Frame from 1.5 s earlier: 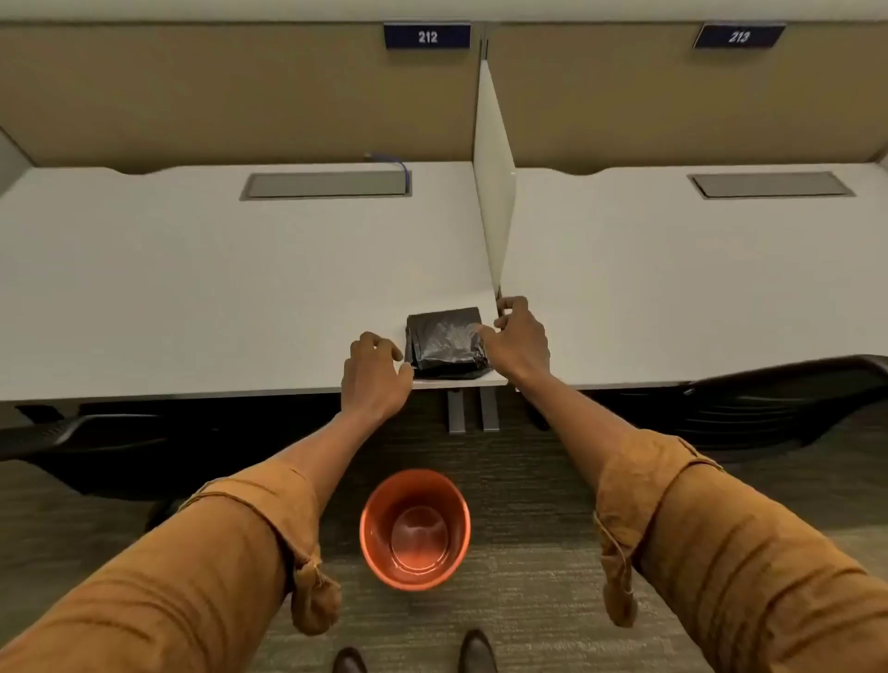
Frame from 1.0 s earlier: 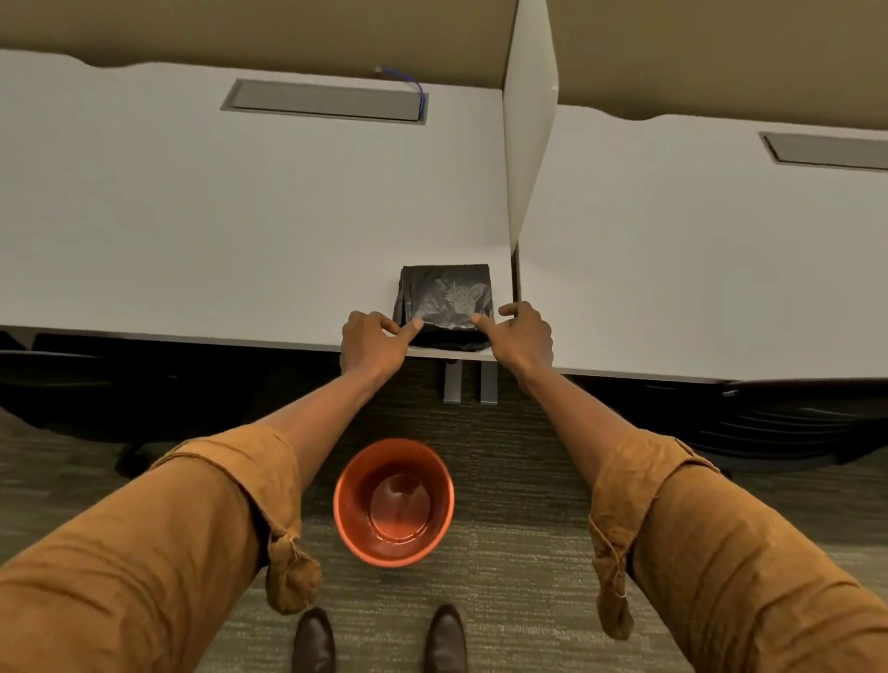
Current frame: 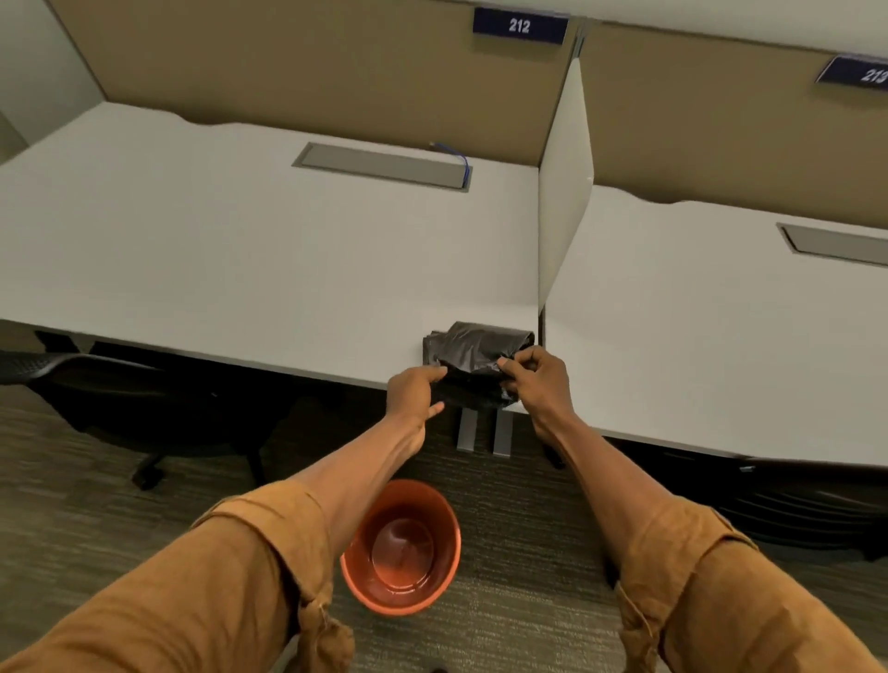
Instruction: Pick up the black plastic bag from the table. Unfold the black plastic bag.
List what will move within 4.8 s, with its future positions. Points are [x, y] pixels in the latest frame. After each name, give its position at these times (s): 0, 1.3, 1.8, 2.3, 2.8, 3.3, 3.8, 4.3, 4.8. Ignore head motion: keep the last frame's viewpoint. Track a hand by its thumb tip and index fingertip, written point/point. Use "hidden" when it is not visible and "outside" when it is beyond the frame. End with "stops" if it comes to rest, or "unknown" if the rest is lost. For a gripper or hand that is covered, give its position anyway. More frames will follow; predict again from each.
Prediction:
black plastic bag: [477, 361] [424, 393] [326, 539] [273, 557] [257, 598] [258, 618] outside [249, 584] [263, 579]
left hand: [444, 372]/[445, 369] [399, 388]/[400, 377] [298, 537]/[308, 516] [242, 534]/[267, 530] [183, 525]/[219, 586] [224, 587]/[221, 569] [241, 611]/[228, 573] [158, 522]/[143, 525] [243, 602]/[246, 571]
right hand: [501, 363]/[508, 367] [474, 386]/[479, 400] [363, 483]/[371, 457] [284, 576]/[295, 530] [305, 579]/[304, 562] [327, 565]/[303, 539] [256, 612]/[290, 591] [332, 582]/[307, 598] [315, 589]/[318, 616]

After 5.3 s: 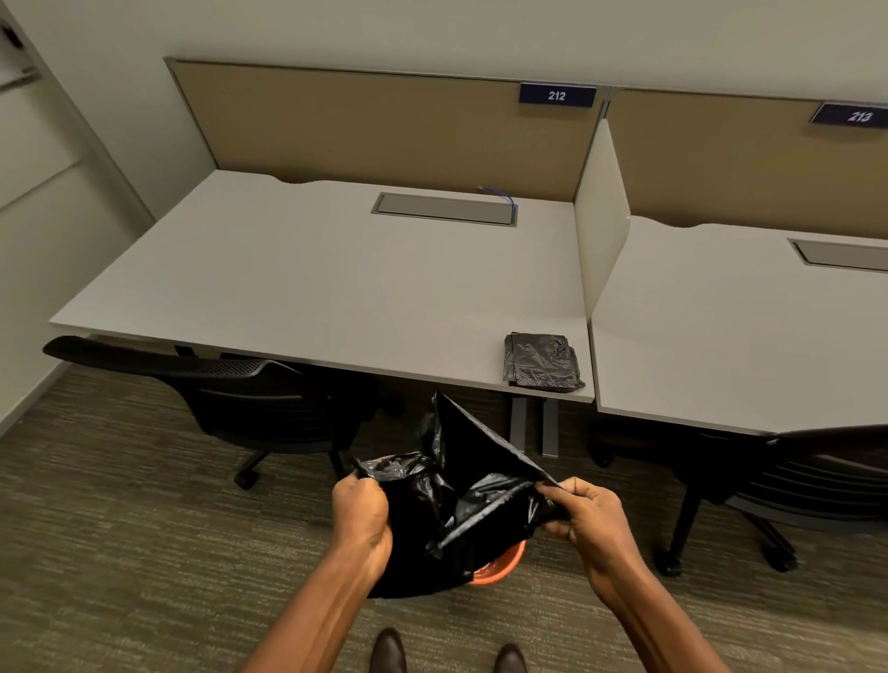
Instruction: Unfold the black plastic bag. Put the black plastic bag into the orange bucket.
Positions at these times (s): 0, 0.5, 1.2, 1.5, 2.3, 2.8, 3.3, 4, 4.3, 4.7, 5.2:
black plastic bag: [451, 506] [463, 500] [465, 513] [473, 523] [510, 507] [468, 515] [492, 500] [492, 493] [486, 504] [473, 532] [472, 547]
left hand: [391, 494]/[403, 463] [405, 475]/[419, 471] [382, 499]/[395, 473] [386, 498]/[396, 490] [402, 492]/[410, 498] [359, 477]/[358, 481] [384, 491]/[391, 489] [401, 474]/[425, 476] [410, 488]/[429, 494] [404, 522]/[416, 524] [407, 541]/[425, 544]
right hand: [537, 490]/[546, 502] [514, 467]/[524, 426] [570, 514]/[571, 497] [556, 496]/[570, 490] [590, 429]/[593, 442] [570, 522]/[575, 515] [601, 479]/[599, 496] [588, 458]/[579, 488] [572, 474]/[572, 503] [544, 504]/[549, 533] [541, 531]/[539, 554]

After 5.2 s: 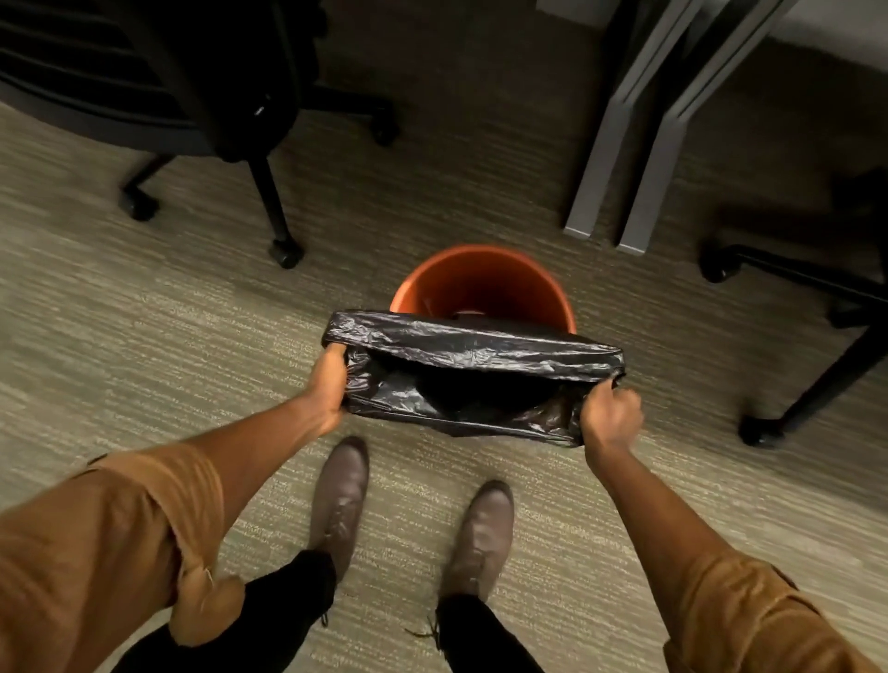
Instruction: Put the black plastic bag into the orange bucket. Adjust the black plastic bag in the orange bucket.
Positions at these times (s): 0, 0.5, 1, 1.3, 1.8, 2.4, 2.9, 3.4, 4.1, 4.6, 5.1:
black plastic bag: [469, 377] [474, 385] [485, 359] [482, 355] [480, 345] [482, 350] [481, 343] stops
left hand: [352, 347]/[385, 358] [361, 351]/[370, 363] [380, 307]/[381, 322] [374, 294]/[377, 294] [402, 260]/[400, 261] [425, 260]/[413, 264] [418, 236]/[401, 268] [403, 232]/[415, 265] [409, 285]/[406, 321] [429, 342]/[382, 359] [418, 388]/[413, 379]
right hand: [605, 375]/[588, 407] [581, 420]/[576, 434] [590, 354]/[590, 366] [588, 335]/[582, 339] [568, 298]/[567, 285] [569, 304]/[570, 306] [579, 279]/[574, 306] [570, 282]/[540, 299] [580, 313]/[543, 324] [552, 356]/[562, 383] [495, 400]/[529, 396]

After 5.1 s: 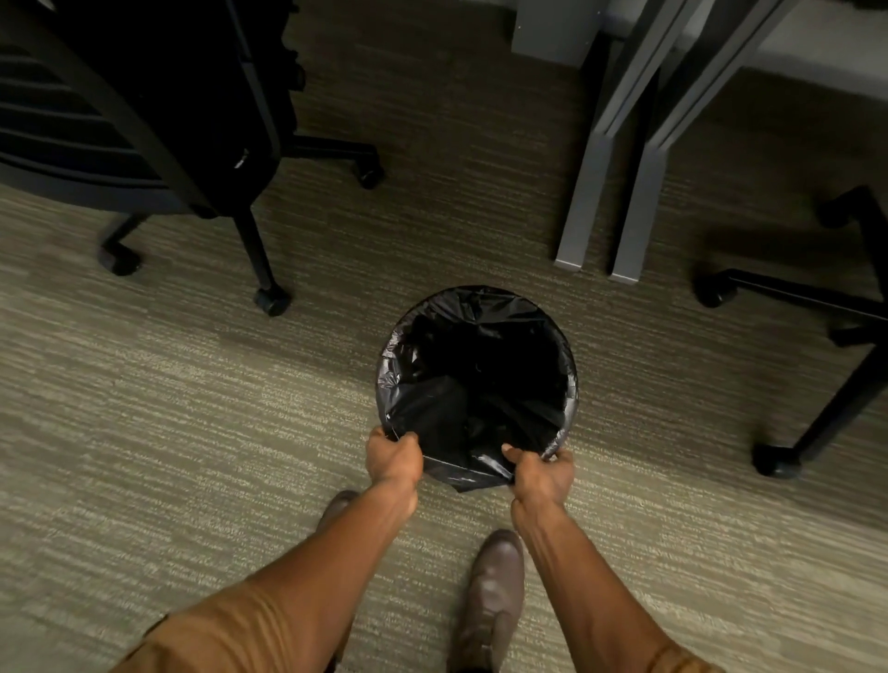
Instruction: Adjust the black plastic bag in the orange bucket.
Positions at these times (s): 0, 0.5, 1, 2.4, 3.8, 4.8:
black plastic bag: [477, 389] [478, 386] [478, 386] [478, 385] [476, 384] [539, 281]
orange bucket: [477, 389] [477, 389] [477, 389] [477, 389] [476, 384] [539, 281]
left hand: [414, 443]/[409, 433] [430, 419]/[414, 460] [429, 424]/[433, 435] [447, 442]/[428, 401] [402, 419]/[385, 425] [458, 300]/[440, 303]
right hand: [497, 452]/[533, 443] [506, 435]/[542, 469] [479, 455]/[499, 449] [482, 435]/[494, 408] [537, 432]/[561, 420] [590, 352]/[615, 337]

